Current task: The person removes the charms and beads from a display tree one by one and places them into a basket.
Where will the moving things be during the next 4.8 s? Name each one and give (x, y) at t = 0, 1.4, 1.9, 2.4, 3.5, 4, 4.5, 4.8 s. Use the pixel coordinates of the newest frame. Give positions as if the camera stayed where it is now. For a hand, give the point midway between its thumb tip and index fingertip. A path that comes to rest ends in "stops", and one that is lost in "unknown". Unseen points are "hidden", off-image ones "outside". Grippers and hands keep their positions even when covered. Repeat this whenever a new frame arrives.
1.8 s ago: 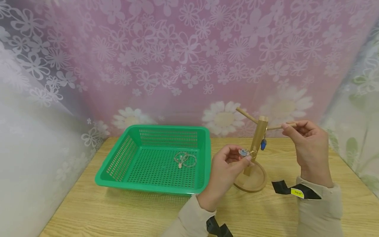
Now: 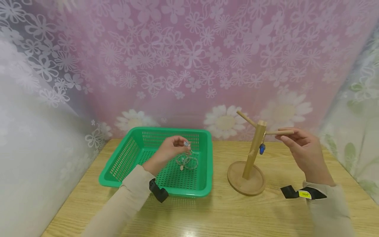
pale blue charm keyring: (188, 146) (182, 141) (182, 148) (182, 156) stops
left hand: (194, 146) (188, 140) (186, 146) (186, 143) (207, 143) (217, 144) (234, 147) (242, 150)
right hand: (282, 133) (262, 132) (262, 133) (265, 135) (275, 146) (273, 147) (272, 150) (273, 151)

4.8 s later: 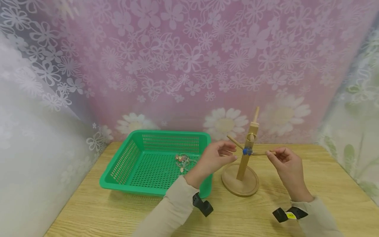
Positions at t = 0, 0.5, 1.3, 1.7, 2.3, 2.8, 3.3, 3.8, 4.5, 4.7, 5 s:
dark blue charm keyring: (247, 149) (247, 150) (249, 150) (248, 149) (246, 145) (242, 142) (236, 140) (217, 134) (192, 136) (188, 136) (186, 133)
left hand: (241, 152) (248, 152) (254, 152) (253, 151) (249, 146) (244, 142) (239, 138) (222, 133) (197, 136) (194, 136) (191, 133)

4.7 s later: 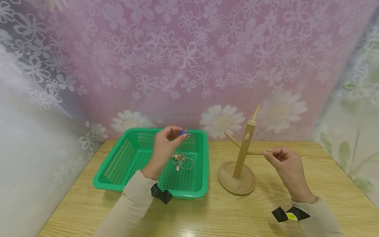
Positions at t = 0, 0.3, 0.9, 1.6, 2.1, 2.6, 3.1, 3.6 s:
dark blue charm keyring: (185, 134) (182, 131) (174, 130) (173, 137) (173, 141) (174, 148) (171, 162) (171, 162)
left hand: (190, 133) (187, 130) (179, 130) (178, 137) (178, 140) (177, 140) (174, 136) unknown

